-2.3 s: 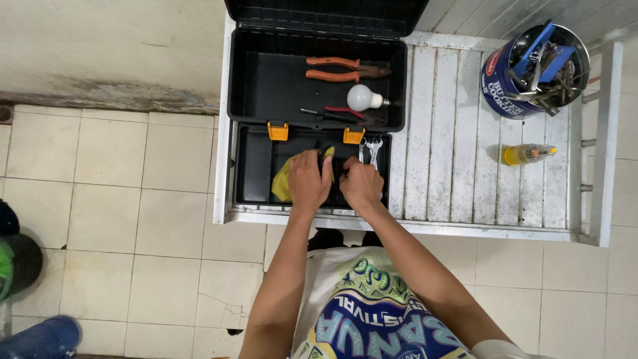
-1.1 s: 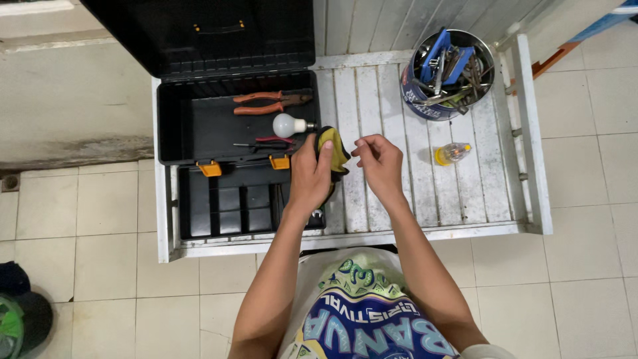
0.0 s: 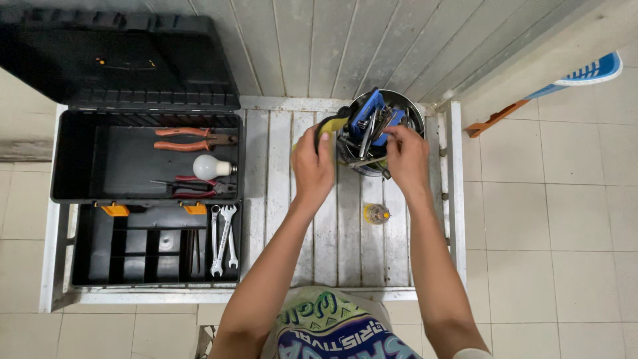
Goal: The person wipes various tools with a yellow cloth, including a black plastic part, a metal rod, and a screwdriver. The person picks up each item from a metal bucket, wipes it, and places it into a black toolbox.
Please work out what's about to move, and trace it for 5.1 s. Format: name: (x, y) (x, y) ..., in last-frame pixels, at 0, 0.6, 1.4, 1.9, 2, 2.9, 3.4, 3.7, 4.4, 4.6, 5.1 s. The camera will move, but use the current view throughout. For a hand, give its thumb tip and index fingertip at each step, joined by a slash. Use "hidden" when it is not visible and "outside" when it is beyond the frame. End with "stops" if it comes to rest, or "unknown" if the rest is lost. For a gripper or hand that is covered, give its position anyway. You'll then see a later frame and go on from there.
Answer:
yellow cloth with black trim: (330, 128) (333, 125) (331, 126) (307, 150) (296, 153) (293, 212) (304, 204) (301, 197) (294, 205) (306, 193) (295, 203)
thin metal hex key: hidden hidden hidden hidden (367, 167) (310, 215) (316, 200) (312, 196) (345, 182) (322, 194) (306, 196)
left hand: (324, 135)/(322, 128) (357, 132)/(356, 115) (354, 134)/(354, 115) (294, 148)/(299, 140) (294, 160)/(294, 146) (275, 195)/(278, 193) (307, 205)/(302, 200) (304, 197)/(299, 199) (265, 189)/(277, 186) (294, 192)/(299, 183) (284, 192)/(287, 188)
right hand: (391, 137)/(387, 130) (399, 126)/(384, 113) (400, 120)/(389, 112) (395, 157)/(391, 149) (373, 169)/(371, 164) (319, 216)/(315, 211) (321, 197)/(317, 204) (315, 198)/(315, 199) (349, 181)/(342, 186) (318, 194)/(314, 197) (320, 204)/(318, 198)

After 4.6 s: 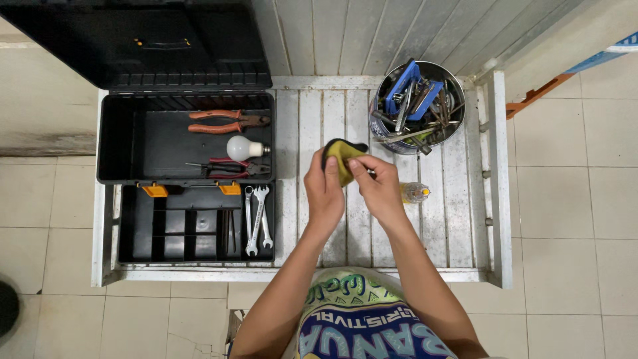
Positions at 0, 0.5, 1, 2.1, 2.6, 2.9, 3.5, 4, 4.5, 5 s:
yellow cloth with black trim: (343, 160) (330, 171) (319, 157) (348, 160) (327, 168) (299, 176) (281, 202) (112, 255) (173, 226) (171, 226)
thin metal hex key: (357, 164) (340, 165) hidden hidden (357, 172) (355, 169) (302, 193) (256, 208) (242, 229) (240, 237)
left hand: (331, 158)/(335, 150) (319, 160)/(321, 157) (355, 173)/(354, 153) (367, 174)/(362, 158) (332, 175)/(322, 173) (337, 181)/(332, 163) (288, 207)/(275, 208) (176, 224)/(159, 225) (214, 232)/(204, 229) (213, 233)/(204, 232)
right hand: (352, 163)/(348, 168) (355, 173)/(352, 167) (367, 161)/(361, 166) (368, 172)/(358, 165) (376, 167)/(367, 175) (362, 170)/(358, 176) (297, 202)/(297, 197) (247, 217)/(249, 207) (236, 231)/(240, 226) (236, 240)/(237, 234)

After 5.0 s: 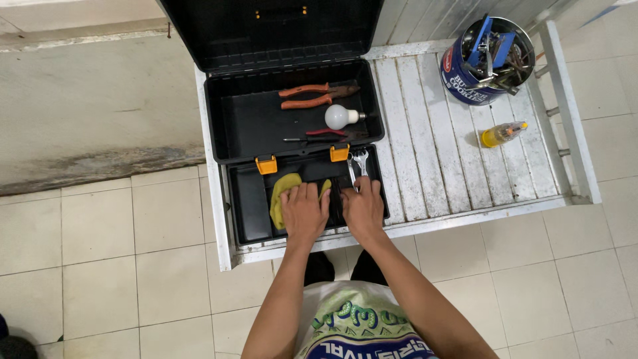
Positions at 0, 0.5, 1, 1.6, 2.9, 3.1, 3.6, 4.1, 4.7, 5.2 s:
yellow cloth with black trim: (283, 193) (284, 194) (282, 198) (407, 157) (464, 82) (465, 79) (469, 79) (483, 88) (441, 127) (469, 92)
flat black plastic part: hidden hidden hidden hidden hidden (496, 74) (518, 62) (499, 88) (462, 131) (474, 106)
left hand: (328, 191)/(316, 194) (329, 194)/(317, 196) (323, 193)/(311, 192) (391, 129)/(390, 133) (467, 75)/(459, 74) (477, 73)/(469, 70) (470, 69)/(458, 69) (482, 79)/(476, 77) (434, 116)/(427, 114) (489, 106)/(480, 95)
right hand: (346, 197)/(344, 193) (345, 200)/(344, 195) (339, 198)/(344, 191) (414, 141)/(407, 134) (504, 81)/(505, 67) (497, 75)/(495, 68) (529, 68)/(529, 65) (513, 90)/(515, 86) (480, 125)/(478, 130) (476, 108)/(478, 112)

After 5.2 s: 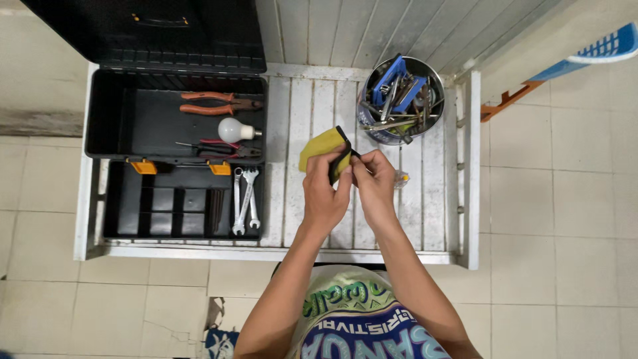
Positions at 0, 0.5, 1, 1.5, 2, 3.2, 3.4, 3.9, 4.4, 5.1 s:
yellow cloth with black trim: (325, 148) (366, 146) (324, 170) (298, 164) (305, 177) (296, 147) (301, 148) (318, 146) (309, 159) (328, 148)
flat black plastic part: (354, 158) (374, 148) (343, 166) (331, 160) (316, 175) (333, 147) (347, 144) (348, 143) (347, 145) (347, 154)
left hand: (344, 167)/(336, 153) (371, 152)/(363, 138) (305, 135)/(316, 140) (322, 168)/(318, 143) (286, 144)/(301, 146) (318, 146)/(309, 127) (346, 152)/(338, 130) (310, 138)/(304, 120) (301, 140)/(290, 152) (341, 153)/(335, 152)
right hand: (356, 160)/(356, 165) (375, 151)/(374, 158) (352, 161)/(352, 168) (328, 159)/(327, 165) (319, 171)/(322, 178) (347, 145)/(345, 149) (350, 150)/(349, 154) (371, 138)/(367, 145) (364, 143)/(364, 147) (350, 158)/(348, 164)

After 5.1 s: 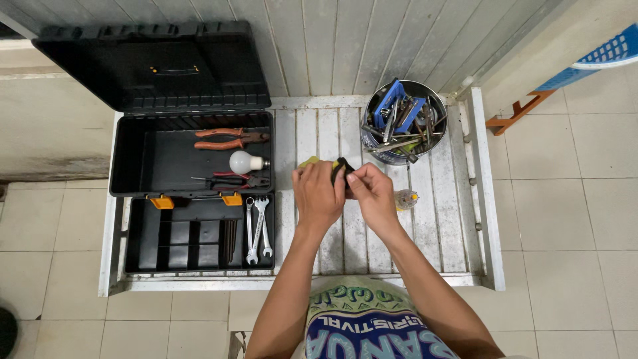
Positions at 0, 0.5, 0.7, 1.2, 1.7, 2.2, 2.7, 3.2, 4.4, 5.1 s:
yellow cloth with black trim: (329, 166) (315, 168) (301, 167) (315, 184) (315, 178) (319, 193) (310, 173) (316, 191) (287, 178) (310, 209)
flat black plastic part: (348, 171) (343, 171) (357, 164) (334, 179) (338, 174) (330, 182) (342, 167) (331, 174) (336, 174) (316, 198)
left hand: (341, 170)/(336, 169) (298, 156)/(309, 162) (348, 170)/(341, 151) (290, 162)/(303, 163) (336, 174)/(327, 163) (291, 158)/(305, 163) (339, 173)/(330, 153) (286, 160)/(294, 158) (309, 171)/(303, 157) (275, 165)/(291, 168)
right hand: (351, 174)/(350, 180) (356, 166)/(359, 172) (356, 162)/(354, 167) (346, 173)/(348, 179) (342, 174)/(339, 179) (337, 179)/(338, 184) (347, 168)/(345, 171) (348, 171)/(347, 175) (350, 170)/(353, 172) (324, 196)/(329, 197)

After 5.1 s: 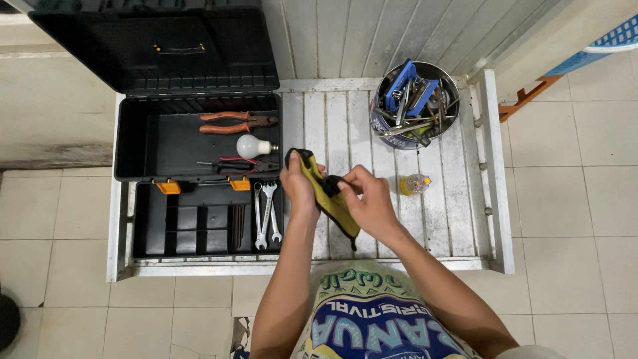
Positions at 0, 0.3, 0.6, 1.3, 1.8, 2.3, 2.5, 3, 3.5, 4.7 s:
yellow cloth with black trim: (327, 197) (301, 165) (332, 165) (318, 154) (336, 164) (345, 164) (342, 179) (339, 177) (307, 170) (309, 170)
flat black plastic part: (335, 185) (350, 160) (359, 161) (359, 161) (350, 174) (361, 167) (352, 177) (364, 166) (347, 163) (353, 156)
left hand: (292, 153)/(307, 156) (305, 157)/(306, 143) (356, 159)/(351, 142) (323, 147)/(321, 138) (329, 147)/(336, 154) (343, 154)/(345, 155) (327, 153)/(332, 153) (324, 153)/(330, 153) (343, 164)/(334, 151) (353, 176)/(346, 154)
right hand: (343, 183)/(348, 185) (367, 155)/(368, 158) (361, 160)/(360, 162) (375, 153)/(375, 158) (357, 168)/(358, 171) (360, 156)/(359, 147) (353, 174)/(350, 153) (368, 157)/(369, 140) (351, 154)/(349, 147) (362, 174)/(360, 161)

